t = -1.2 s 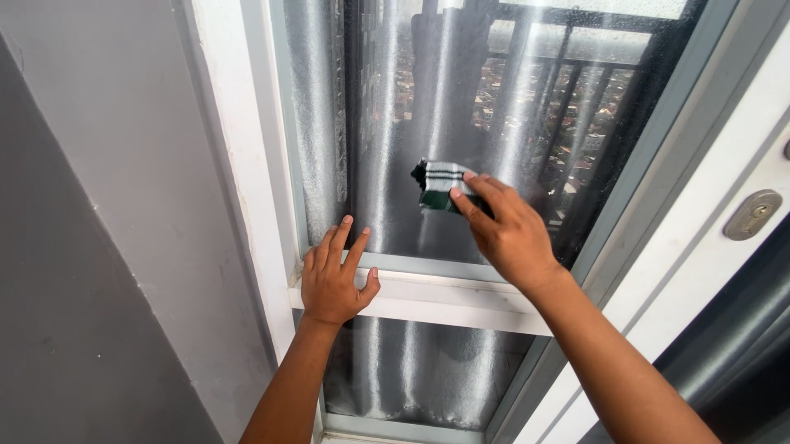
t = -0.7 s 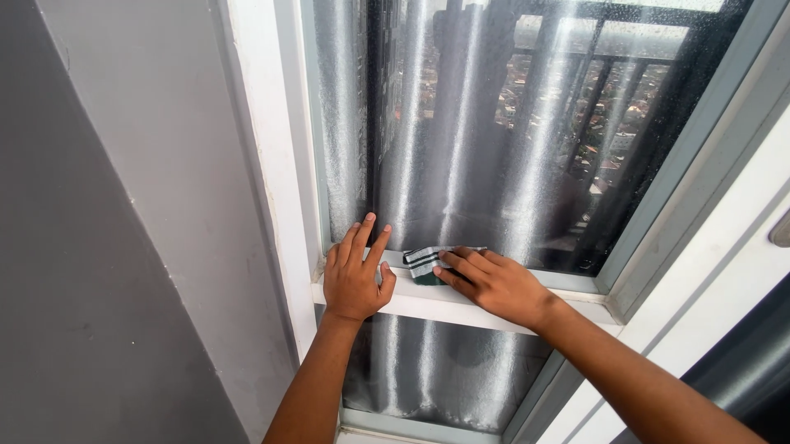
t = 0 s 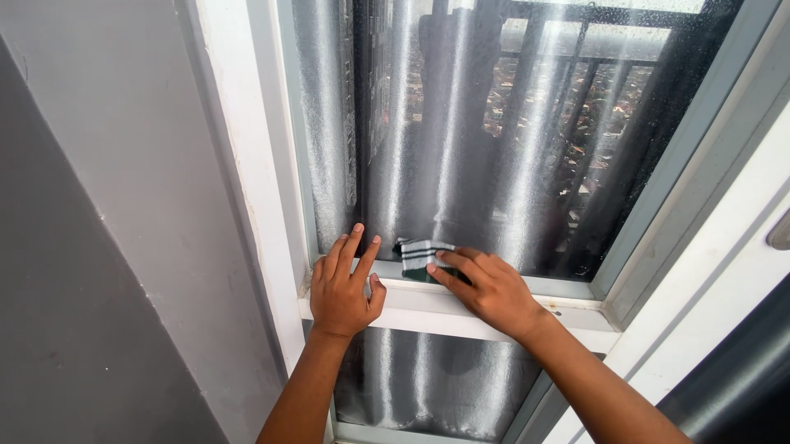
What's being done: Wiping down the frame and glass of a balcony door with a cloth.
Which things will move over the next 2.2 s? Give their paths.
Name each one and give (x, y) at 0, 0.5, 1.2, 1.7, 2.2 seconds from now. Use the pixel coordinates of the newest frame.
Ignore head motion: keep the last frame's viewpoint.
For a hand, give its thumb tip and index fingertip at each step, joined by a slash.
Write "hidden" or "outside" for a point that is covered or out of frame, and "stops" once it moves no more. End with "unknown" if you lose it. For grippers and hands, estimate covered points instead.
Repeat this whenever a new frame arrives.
green and white plaid cloth: (430, 260) (445, 258) (527, 291) (557, 232) (548, 303)
left hand: (371, 275)/(376, 238) (385, 280)/(381, 247) (506, 311)/(521, 277) (524, 252)/(559, 222) (535, 305)/(560, 291)
right hand: (457, 280)/(430, 262) (463, 283)/(448, 262) (540, 307)/(550, 271) (543, 322)/(600, 282) (561, 315)/(585, 280)

